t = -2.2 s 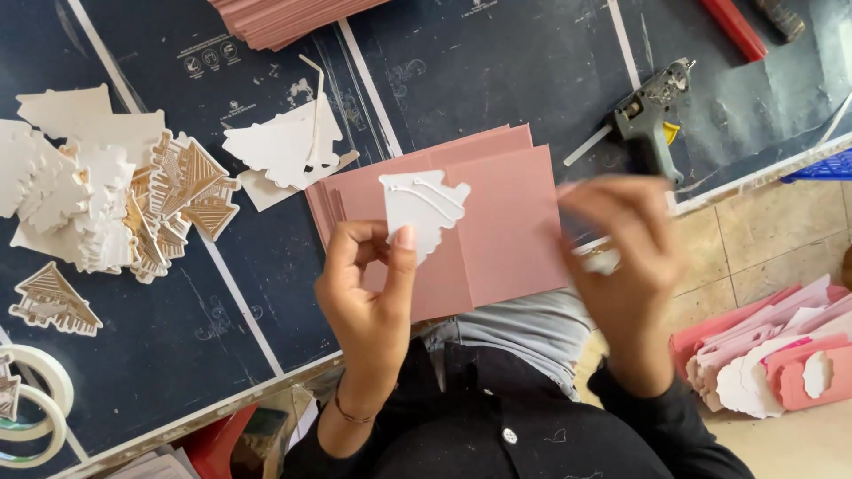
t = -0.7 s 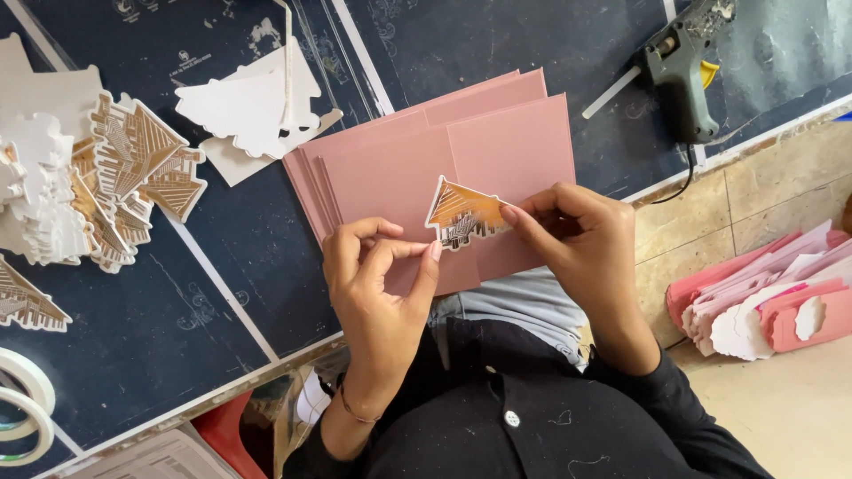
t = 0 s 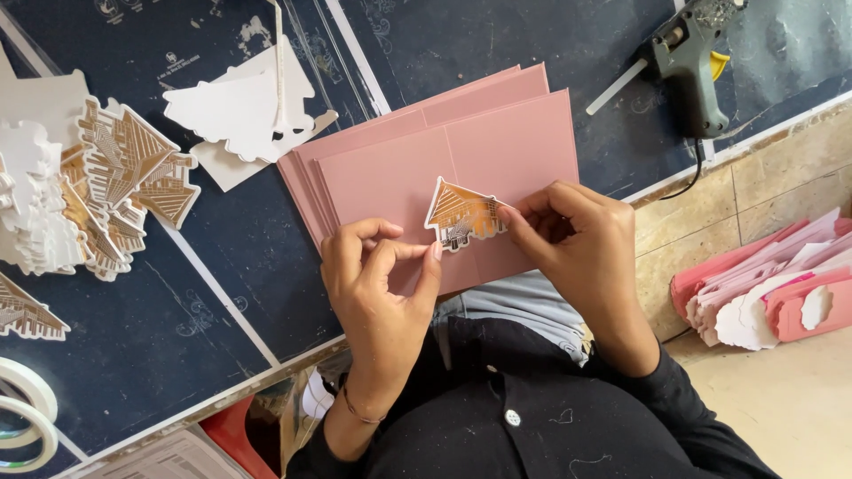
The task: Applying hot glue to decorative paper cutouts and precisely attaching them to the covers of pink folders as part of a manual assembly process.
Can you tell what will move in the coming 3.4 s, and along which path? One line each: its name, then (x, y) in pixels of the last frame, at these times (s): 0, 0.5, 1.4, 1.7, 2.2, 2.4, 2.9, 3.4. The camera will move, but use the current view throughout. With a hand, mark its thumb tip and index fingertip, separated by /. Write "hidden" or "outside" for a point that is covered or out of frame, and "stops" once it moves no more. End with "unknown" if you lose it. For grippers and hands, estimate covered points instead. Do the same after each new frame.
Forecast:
black hot glue gun: (688, 59) (688, 59) (688, 59) (688, 59) (688, 59) (688, 59) (710, 41) (774, 93)
gold and white house cutout: (465, 214) (464, 214) (464, 214) (464, 214) (473, 224) (472, 227) (471, 235) (471, 235)
left hand: (439, 242)/(425, 257) (437, 241)/(423, 257) (437, 242)/(424, 258) (436, 241)/(423, 259) (468, 237)/(417, 159) (574, 212)/(571, 103) (487, 182)/(486, 111) (578, 210)/(582, 173)
right hand: (505, 209)/(519, 218) (504, 210)/(520, 222) (503, 209)/(521, 222) (504, 211)/(521, 224) (511, 210)/(555, 189) (641, 153)/(662, 164) (693, 88)/(736, 49) (779, 139)/(703, 111)

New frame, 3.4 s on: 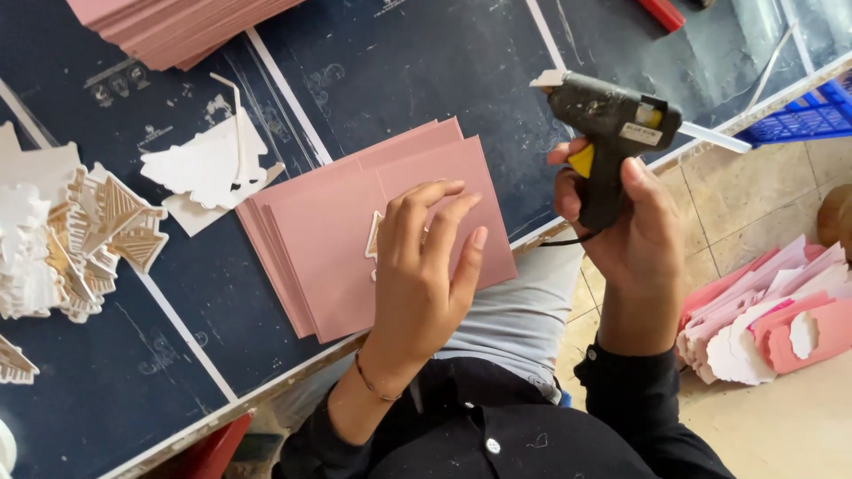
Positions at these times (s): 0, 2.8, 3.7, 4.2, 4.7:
black hot glue gun: (610, 128) (579, 65) (585, 68) (598, 75) (468, 292)
gold and white house cutout: hidden hidden hidden (109, 233) (273, 267)
left hand: (474, 229)/(474, 198) (119, 61)/(66, 6) (413, 325)/(400, 273) (72, 230)/(58, 205) (248, 292)/(257, 295)
right hand: (629, 162)/(577, 147) (573, 91)/(553, 82) (577, 97)/(558, 87) (627, 88)/(575, 91) (436, 319)/(437, 293)

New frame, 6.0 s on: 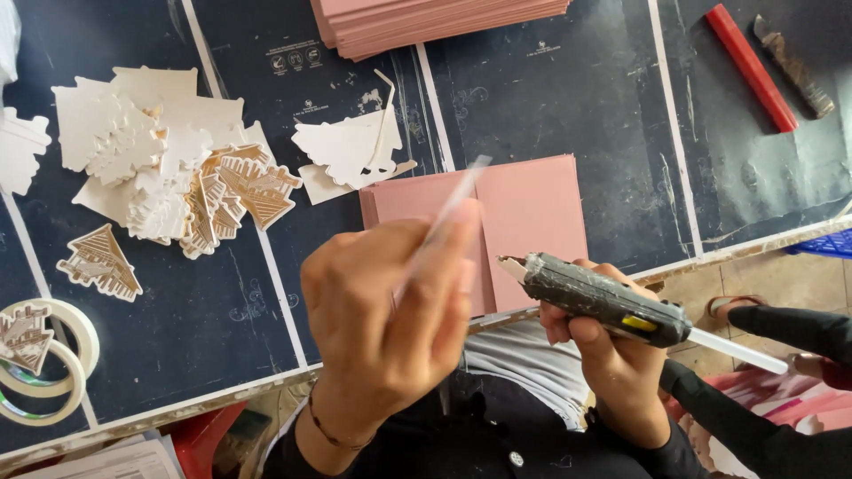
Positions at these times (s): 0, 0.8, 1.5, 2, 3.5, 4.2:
black hot glue gun: (606, 302) (601, 304) (668, 251) (648, 282) (598, 321) (582, 302)
gold and white house cutout: (447, 220) (530, 258) (486, 372) (526, 378) (470, 263) (467, 263)
left hand: (454, 253)/(457, 216) (510, 283)/(505, 265) (492, 407)/(497, 380) (524, 364)/(520, 263) (438, 299)/(431, 296) (441, 296)/(435, 296)
right hand: (580, 325)/(561, 312) (549, 311)/(545, 307) (647, 250)/(623, 267) (636, 305)/(598, 303) (557, 326)/(570, 314) (539, 313)/(562, 304)

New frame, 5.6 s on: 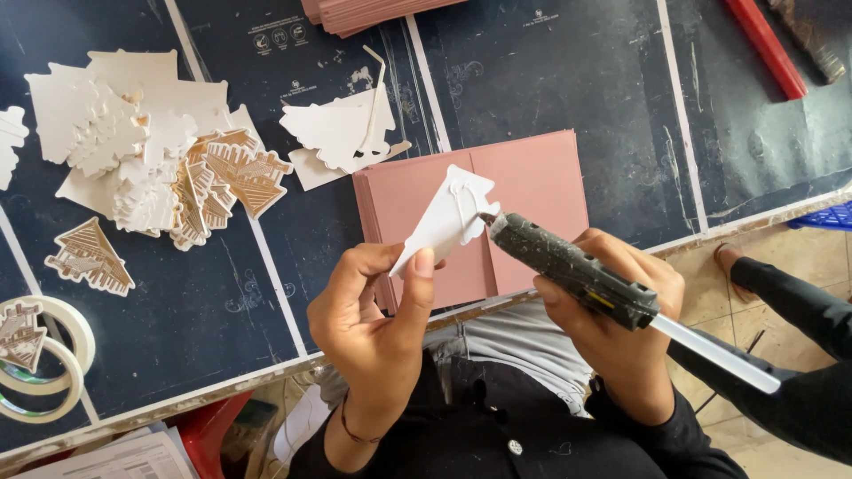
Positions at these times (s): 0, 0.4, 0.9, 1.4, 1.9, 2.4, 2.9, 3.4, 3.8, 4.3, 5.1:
black hot glue gun: (572, 269) (630, 242) (711, 139) stops
gold and white house cutout: (447, 216) (446, 203) (464, 183) (479, 172) (510, 200) (538, 203) (502, 221) (523, 212) (526, 210) (497, 227) (493, 219)
left hand: (423, 259)/(410, 259) (412, 244)/(401, 242) (416, 227)/(413, 215) (466, 219)/(468, 227) (466, 238)/(456, 237) (472, 255)/(480, 244) (454, 249)/(450, 250) (487, 307)/(467, 221) (481, 297)/(475, 267) (472, 255)/(454, 262) (467, 245)/(452, 258)
right hand: (535, 271)/(564, 279) (598, 247)/(619, 246) (688, 174)/(743, 138) (475, 232)/(491, 215) (551, 210)/(553, 199) (571, 218)/(581, 194) (541, 238)/(544, 221) (561, 229)/(566, 214) (562, 223)/(566, 209) (524, 238)/(533, 222) (516, 227)/(526, 217)

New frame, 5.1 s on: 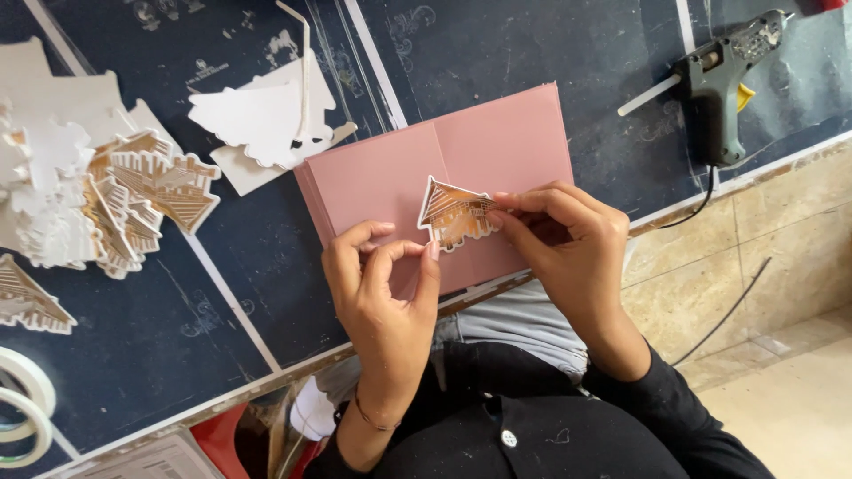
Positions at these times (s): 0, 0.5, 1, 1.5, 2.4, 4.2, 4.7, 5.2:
black hot glue gun: (719, 82) (719, 82) (719, 82) (719, 82) (719, 82) (720, 72) (778, 89) (765, 223)
gold and white house cutout: (457, 214) (457, 214) (455, 213) (453, 213) (473, 210) (473, 210) hidden hidden
left hand: (434, 240)/(418, 257) (432, 242)/(423, 252) (431, 241)/(421, 253) (431, 238)/(421, 254) (568, 201)/(475, 30) outside (239, 202)/(198, 197) (129, 177)/(85, 191)
right hand: (491, 210)/(501, 199) (492, 211)/(501, 206) (491, 210)/(498, 205) (490, 208)/(499, 207) (543, 192)/(585, 140) (690, 110)/(746, 81) (758, 114)/(753, 94) (792, 262)/(717, 233)

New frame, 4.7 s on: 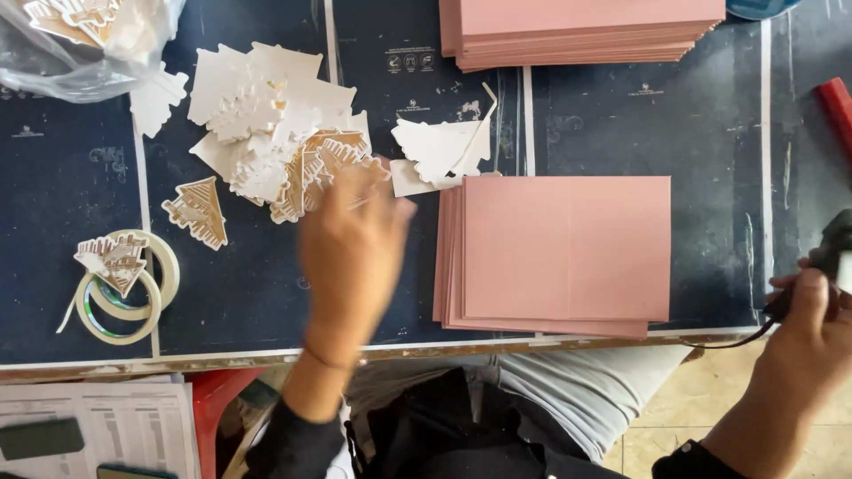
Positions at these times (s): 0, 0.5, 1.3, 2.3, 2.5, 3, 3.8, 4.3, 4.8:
black hot glue gun: (833, 259) (820, 329) (660, 354) (620, 349) (628, 356) (642, 339) (788, 245) (794, 242) (794, 242)
gold and white house cutout: hidden (339, 147) (551, 271) (554, 260) (556, 262) (557, 267) (546, 242) (566, 247) (583, 255)
left hand: (406, 198)/(384, 184) (342, 155)/(316, 154) (533, 279)/(521, 268) (530, 275)/(517, 262) (529, 274)/(516, 262) (529, 280)/(519, 268) (525, 247)/(513, 237) (566, 263)/(514, 218) (550, 273)/(538, 274)
right hand: (813, 275)/(811, 259) (839, 373)/(776, 340) (625, 349)/(628, 351) (593, 344)/(609, 354) (598, 352)/(616, 361) (608, 333)/(628, 346) (766, 266)/(811, 260) (564, 301)/(582, 288) (620, 272)/(625, 254)

